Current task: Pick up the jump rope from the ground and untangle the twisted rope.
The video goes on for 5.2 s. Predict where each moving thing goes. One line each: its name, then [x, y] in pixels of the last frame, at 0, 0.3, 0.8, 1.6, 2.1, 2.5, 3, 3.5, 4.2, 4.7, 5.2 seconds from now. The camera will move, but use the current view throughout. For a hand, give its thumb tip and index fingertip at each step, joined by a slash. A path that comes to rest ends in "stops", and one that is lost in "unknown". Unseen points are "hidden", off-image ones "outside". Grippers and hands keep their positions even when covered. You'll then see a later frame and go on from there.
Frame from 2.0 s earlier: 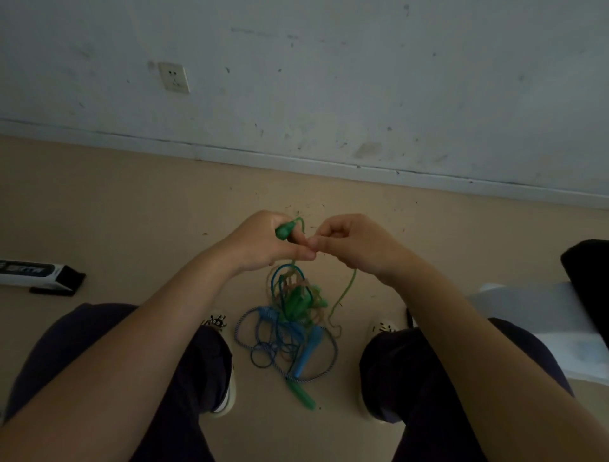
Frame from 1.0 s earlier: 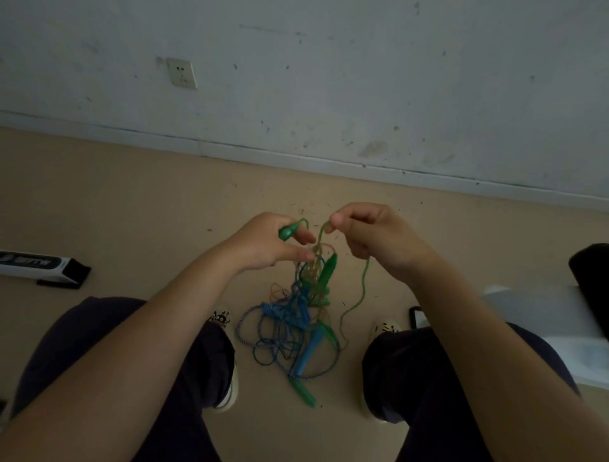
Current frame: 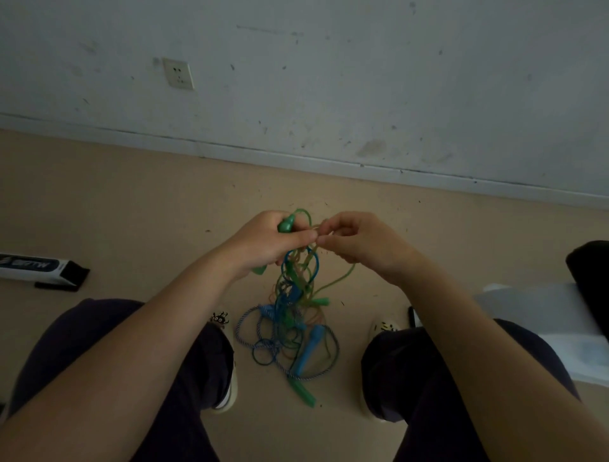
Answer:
left hand: [315, 234]/[311, 238] [316, 241]/[309, 236] [288, 206]/[291, 206] [298, 206]/[286, 233] [302, 213]/[300, 219] [304, 252]/[296, 220] [321, 239]/[319, 241] [308, 231]/[312, 226] [310, 244]/[313, 246] [285, 198]/[284, 203] [310, 239]/[315, 232]
right hand: [317, 240]/[319, 237] [317, 233]/[317, 234] [332, 223]/[330, 232] [329, 231]/[332, 234] [320, 222]/[339, 243] [322, 221]/[322, 228] [328, 213]/[338, 207] [325, 221]/[328, 213] [313, 244]/[321, 241] [333, 216]/[336, 223] [338, 206]/[331, 209]

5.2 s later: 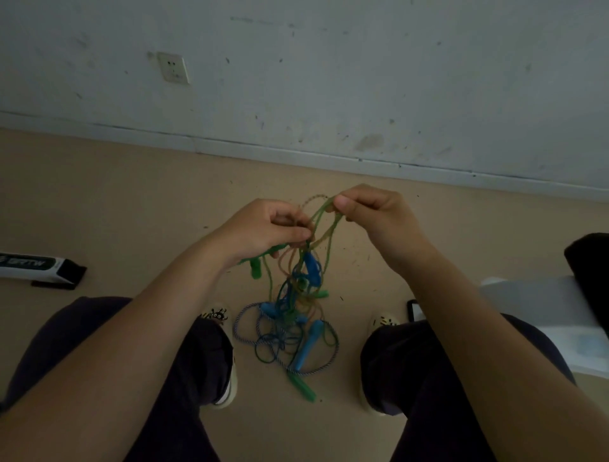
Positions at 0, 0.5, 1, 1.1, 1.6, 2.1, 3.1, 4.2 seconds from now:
tangled green and blue jump ropes: [297, 288] [288, 281] [284, 286] [288, 286] [291, 286] [292, 284] [288, 284] [286, 286]
left hand: [308, 234]/[312, 227] [288, 217]/[290, 215] [285, 204]/[285, 215] [289, 204]/[291, 214] [305, 225]/[300, 218] [301, 210]/[299, 207] [295, 209]/[292, 216] [298, 206]/[297, 223]
right hand: [336, 200]/[328, 204] [343, 195]/[338, 210] [321, 216]/[322, 212] [304, 236]/[311, 226] [309, 237]/[318, 234] [308, 231]/[316, 229] [326, 260]/[332, 257] [341, 190]/[344, 207]

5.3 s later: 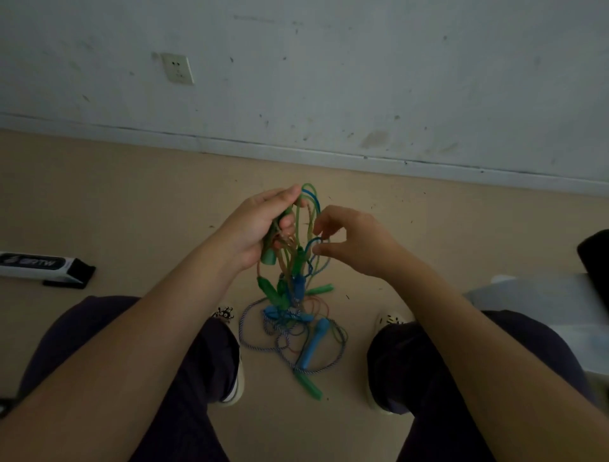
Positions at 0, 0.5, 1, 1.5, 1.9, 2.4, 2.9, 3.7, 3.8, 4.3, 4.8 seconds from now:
left hand: [298, 187]/[304, 206] [320, 240]/[317, 231] [319, 237]/[319, 230] [307, 212]/[303, 216] [315, 215]/[312, 213] [318, 219]/[312, 218] [321, 226]/[318, 224] [318, 209]/[313, 213] [317, 209]/[312, 214] [316, 239]/[312, 237] [321, 245]/[319, 235]
right hand: [312, 249]/[317, 235] [337, 200]/[341, 203] [331, 205]/[328, 224] [330, 213]/[332, 213] [319, 220]/[316, 218] [327, 222]/[328, 220] [328, 203]/[326, 204] [306, 238]/[311, 227] [307, 234]/[308, 233] [348, 192]/[348, 188] [331, 203]/[327, 207]

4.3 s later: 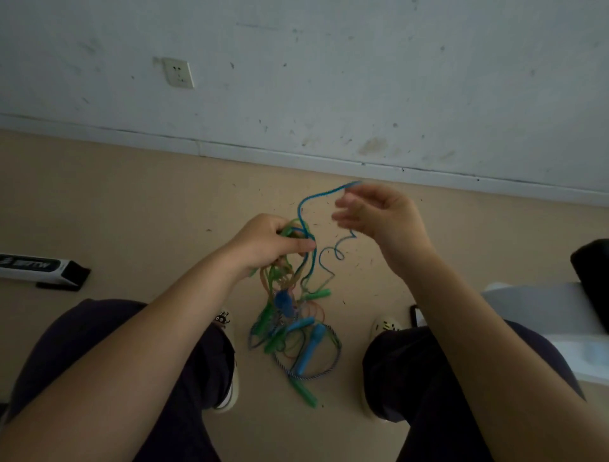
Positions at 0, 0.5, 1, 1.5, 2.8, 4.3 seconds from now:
left hand: [313, 245]/[309, 244] [318, 252]/[316, 241] [313, 222]/[304, 225] [311, 247]/[307, 237] [319, 264]/[317, 258] [316, 227]/[310, 226]
right hand: [345, 200]/[345, 195] [328, 210]/[324, 214] [304, 248]/[307, 243] [338, 199]/[333, 200] [333, 203]/[339, 208] [325, 220]/[325, 221]

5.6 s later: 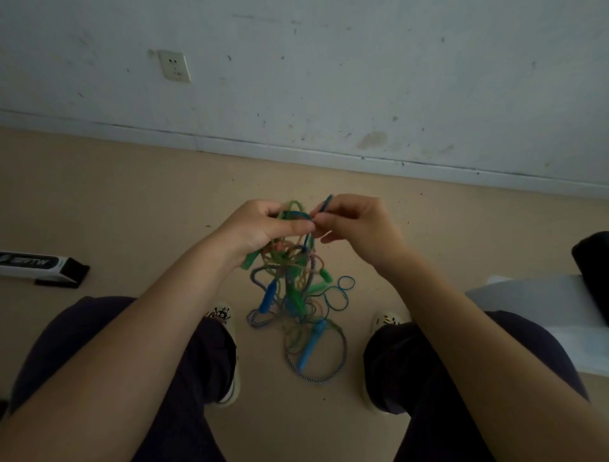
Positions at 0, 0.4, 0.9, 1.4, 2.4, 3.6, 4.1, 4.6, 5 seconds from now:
tangled green and blue jump ropes: [293, 284] [297, 283] [291, 286] [289, 280] [293, 297] [285, 295] stops
left hand: [313, 227]/[308, 222] [320, 233]/[319, 222] [302, 203]/[297, 219] [285, 201]/[270, 216] [321, 239]/[325, 236] [307, 227]/[305, 242] [317, 238]/[307, 252] [311, 245]/[315, 256] [300, 222]/[301, 234]
right hand: [319, 218]/[315, 218] [338, 196]/[335, 195] [348, 208]/[348, 216] [320, 237]/[328, 227] [330, 210]/[325, 206] [347, 211]/[362, 233] [306, 249]/[313, 239] [312, 247]/[316, 242] [342, 222]/[342, 213]

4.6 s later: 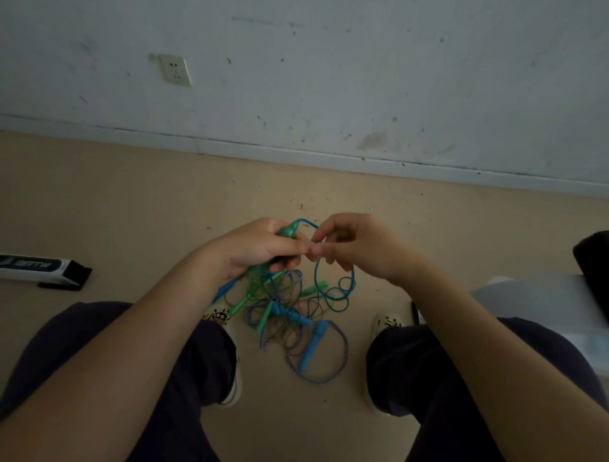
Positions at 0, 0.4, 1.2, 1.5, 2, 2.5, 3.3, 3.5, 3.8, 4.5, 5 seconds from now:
left hand: [309, 247]/[313, 257] [298, 223]/[299, 236] [306, 225]/[304, 238] [302, 224]/[301, 234] [297, 216]/[299, 225] [283, 199]/[280, 206] [318, 231]/[312, 241] [311, 228]/[308, 238] [271, 214]/[262, 226] [278, 221]/[272, 230] [303, 228]/[295, 236]
right hand: [310, 249]/[314, 243] [339, 223]/[340, 214] [320, 234]/[326, 228] [328, 226]/[333, 216] [328, 223]/[333, 211] [340, 208]/[344, 200] [307, 251]/[310, 221] [319, 237]/[320, 232] [344, 212]/[346, 212] [348, 215]/[340, 219] [317, 240]/[325, 237]

